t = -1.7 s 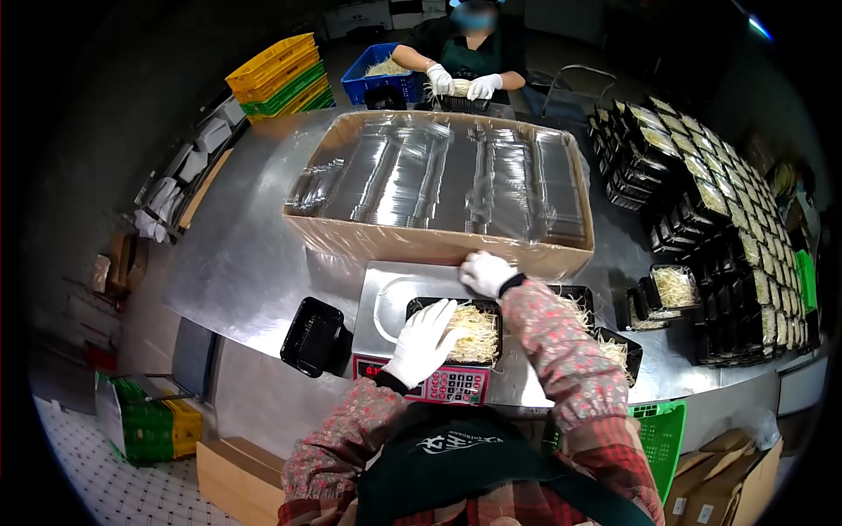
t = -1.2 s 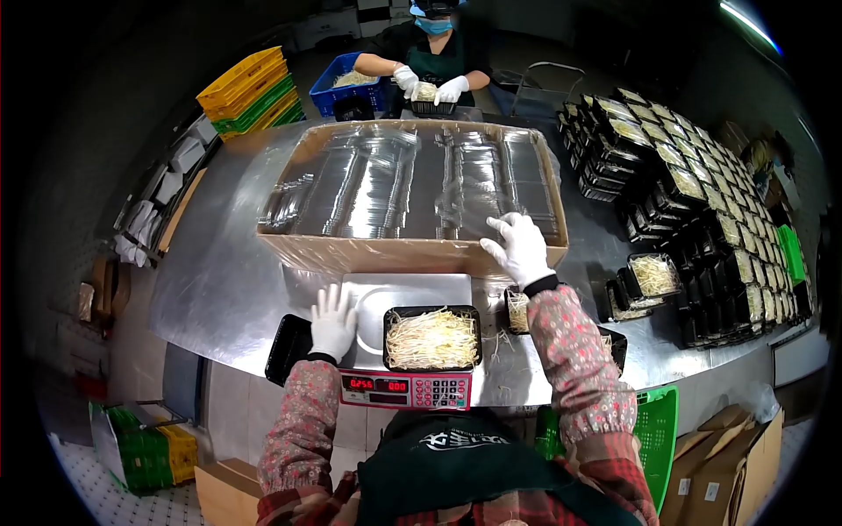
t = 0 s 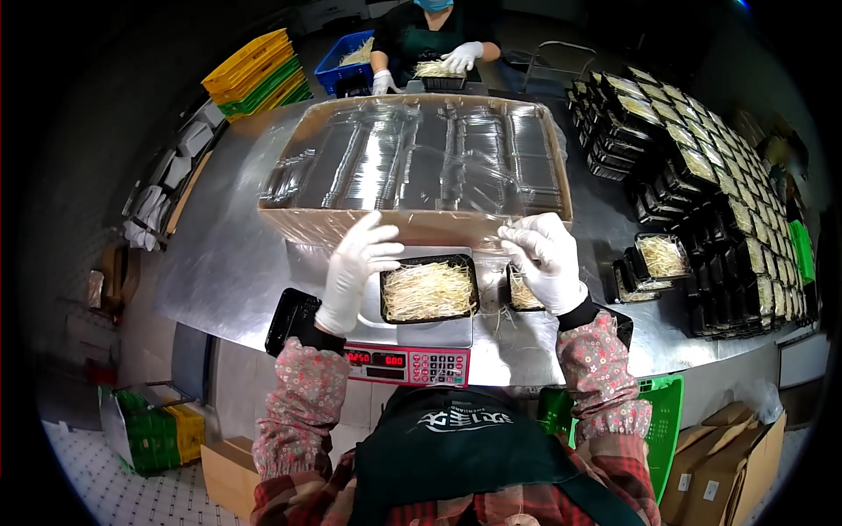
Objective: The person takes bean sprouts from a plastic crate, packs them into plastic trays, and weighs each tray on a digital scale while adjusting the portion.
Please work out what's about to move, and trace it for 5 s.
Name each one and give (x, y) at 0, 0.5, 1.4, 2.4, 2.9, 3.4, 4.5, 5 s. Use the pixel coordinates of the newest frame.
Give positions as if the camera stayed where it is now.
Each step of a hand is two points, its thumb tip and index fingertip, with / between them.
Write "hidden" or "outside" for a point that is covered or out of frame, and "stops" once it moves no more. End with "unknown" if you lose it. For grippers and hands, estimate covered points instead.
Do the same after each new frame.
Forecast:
black tray full of bean sprouts: (429, 289) (429, 289) (419, 289) (388, 286) (403, 295) (407, 297) (590, 270) (675, 260)
clear plastic tray lid: (463, 213) (447, 289) (421, 287) (388, 283) (403, 293) (406, 294) (591, 268) (675, 259)
left hand: (374, 239)/(386, 219) (415, 286)/(407, 255) (377, 273)/(378, 265) (404, 333)/(405, 328) (366, 257)/(360, 273) (365, 257)/(362, 269) (500, 321)/(500, 306) (478, 318)/(484, 310)
right hand: (505, 247)/(506, 238) (495, 270)/(497, 240) (446, 252)/(447, 255) (453, 258)/(452, 261) (391, 235)/(407, 243) (401, 231)/(412, 249) (622, 279)/(632, 288) (691, 272)/(691, 281)

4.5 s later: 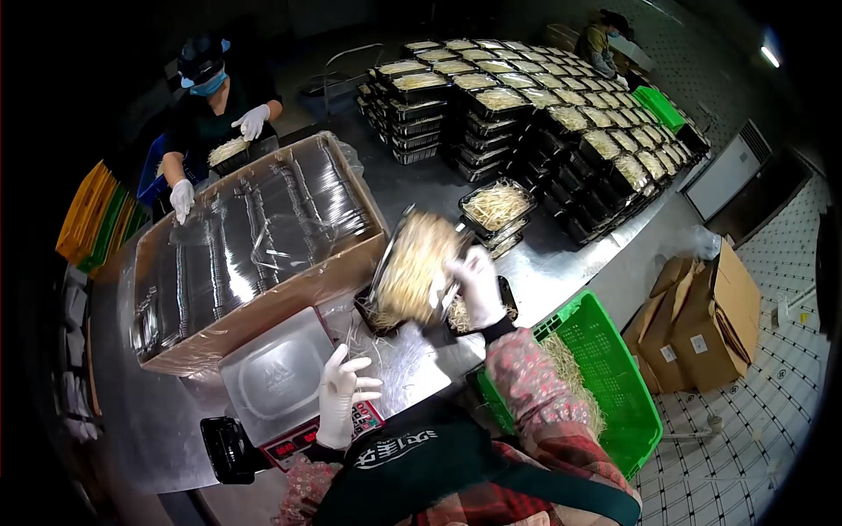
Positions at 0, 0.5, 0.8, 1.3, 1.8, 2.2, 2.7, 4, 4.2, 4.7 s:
black tray full of bean sprouts: (418, 267) (514, 199) (524, 197) (511, 195) stops
clear plastic tray lid: (418, 266) (514, 198) (524, 196) (511, 192) stops
handful of bean sprouts: hidden hidden hidden hidden hidden hidden hidden (574, 381) (560, 384) (556, 385)
left hand: (348, 369)/(348, 352) (338, 371)/(342, 360) (333, 368)/(338, 358) (346, 361)/(352, 352) (363, 368)/(363, 355) (445, 388)/(450, 354) (550, 408)/(561, 384) (549, 355)/(552, 340) (541, 364)/(551, 351) (553, 371)/(562, 355)
right hand: (449, 260)/(465, 262) (535, 201)/(540, 209) (542, 200)/(546, 205) (505, 201)/(515, 177) (520, 203)/(533, 175) (623, 396)/(646, 385) (587, 443)/(608, 438) (580, 397)/(590, 379) (571, 393)/(581, 382) (565, 390)/(574, 384)

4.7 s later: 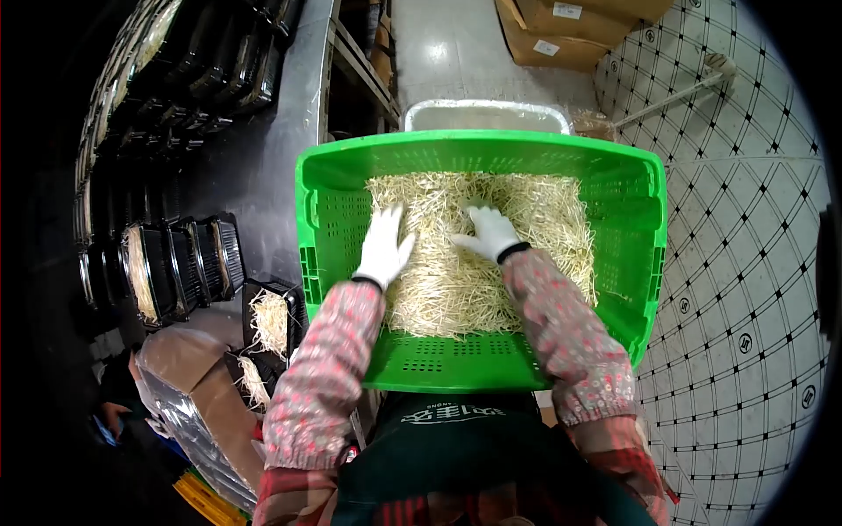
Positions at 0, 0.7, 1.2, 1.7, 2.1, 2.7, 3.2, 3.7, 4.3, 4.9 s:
black tray of bean sprouts: (251, 380) (251, 380) (251, 380) (251, 380) (251, 380) (251, 380) (251, 380) (247, 407) (275, 483) (280, 490)
handful of bean sprouts: (437, 250) (430, 271) (443, 261) (455, 257) (473, 250) (455, 243) (460, 249) (463, 238) (274, 489) (279, 486)
left hand: (412, 243)/(402, 212) (417, 302)/(398, 242) (413, 298)/(405, 282) (444, 288)/(443, 220) (428, 267)/(432, 256) (397, 314)/(397, 290) (264, 415)/(263, 420) (270, 429)/(256, 423) (293, 494)/(284, 487) (282, 493)/(266, 489)
right hand: (453, 244)/(463, 210) (459, 295)/(444, 234) (473, 254)/(462, 236) (473, 276)/(466, 214) (511, 247)/(498, 235) (460, 262)/(476, 213) (462, 284)/(465, 237) (475, 274)/(466, 239) (288, 487)/(260, 484) (294, 490)/(270, 483)

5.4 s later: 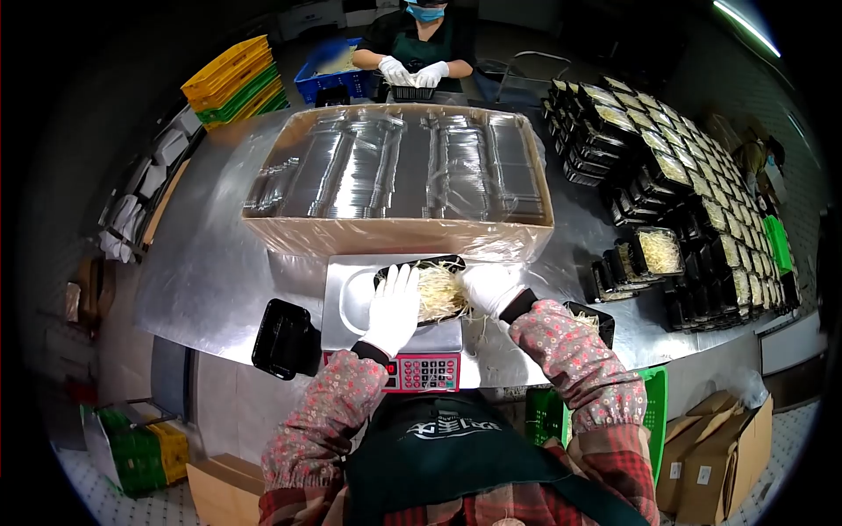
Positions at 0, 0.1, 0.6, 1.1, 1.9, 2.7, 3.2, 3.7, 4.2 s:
black tray partly filled with bean sprouts: (591, 323) (591, 323) (581, 330) (512, 291) (524, 292) stops
left hand: (416, 297)/(414, 270) (415, 297)/(414, 271) (397, 288)/(399, 270) (347, 294)/(345, 277) (424, 296)/(411, 264) (360, 296)/(342, 266) (430, 297)/(430, 268) (370, 311)/(361, 287) (414, 290)/(410, 265)
right hand: (469, 287)/(468, 286) (479, 287)/(480, 284) (592, 325)/(596, 322) (522, 289)/(526, 286) (439, 313)/(430, 261) (521, 294)/(528, 277) (456, 293)/(458, 284) (528, 298)/(531, 285) (454, 271)/(460, 244)

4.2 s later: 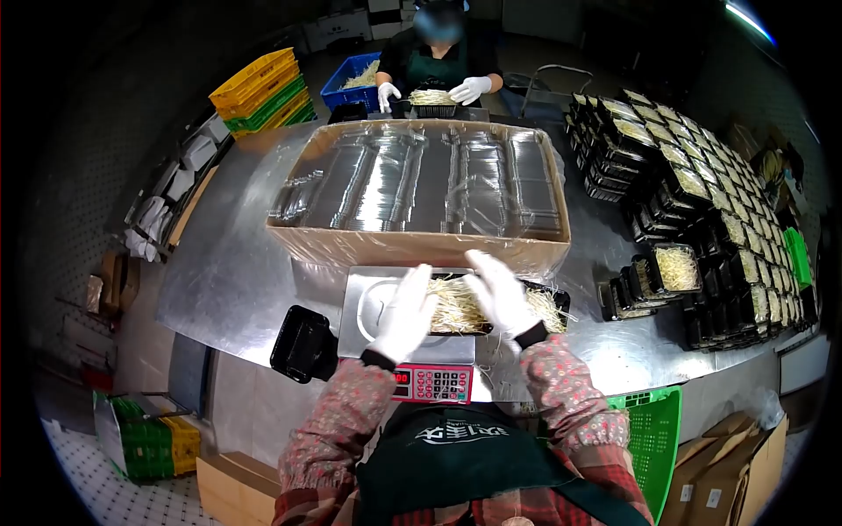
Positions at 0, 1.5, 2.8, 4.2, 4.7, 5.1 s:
clear plastic tray lid: (484, 205) (479, 210) (461, 214) (460, 300) (441, 301) (441, 303)
left hand: (429, 302)/(426, 278) (466, 311)/(456, 282) (427, 248)/(402, 227) (426, 304)/(426, 284) (401, 281)/(401, 275) (403, 284)/(407, 280)
right hand: (467, 285)/(475, 259) (500, 234)/(503, 225) (490, 225)/(495, 224) (510, 282)/(507, 265) (477, 276)/(480, 274) (474, 275)/(477, 280)

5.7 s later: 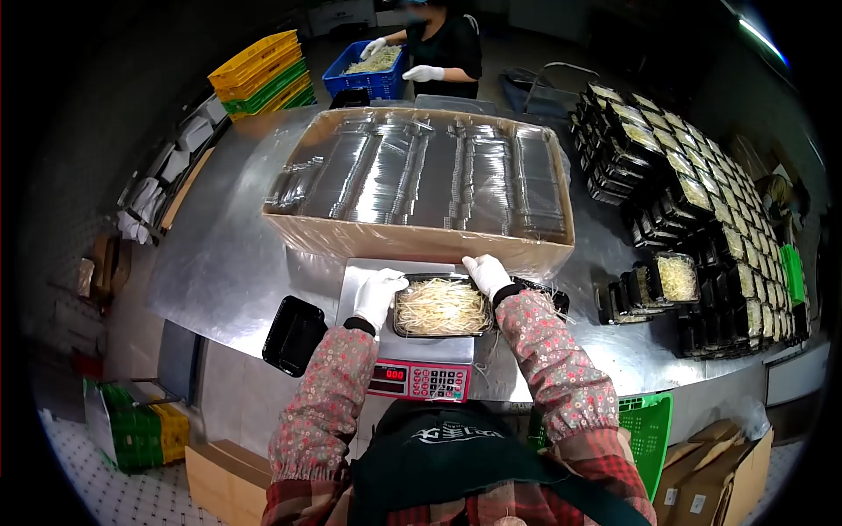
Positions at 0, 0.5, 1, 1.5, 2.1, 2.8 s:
black tray of bean sprouts: (442, 305) (443, 307) (438, 304) (433, 304) (414, 301) (427, 326)
handful of bean sprouts: (442, 306) (442, 308) (437, 305) (433, 305) (413, 303) (426, 326)
clear plastic tray lid: (442, 302) (443, 304) (437, 302) (433, 301) (413, 299) (427, 323)
left hand: (402, 281)/(404, 280) (403, 285)/(404, 282) (390, 302)/(393, 301) (386, 310)/(388, 308) (419, 349)/(418, 349) (390, 286)/(386, 297)
right hand: (462, 259)/(471, 270) (460, 254)/(470, 267) (463, 270)/(477, 269) (474, 270)/(478, 271) (440, 278)/(440, 277) (416, 266)/(433, 276)

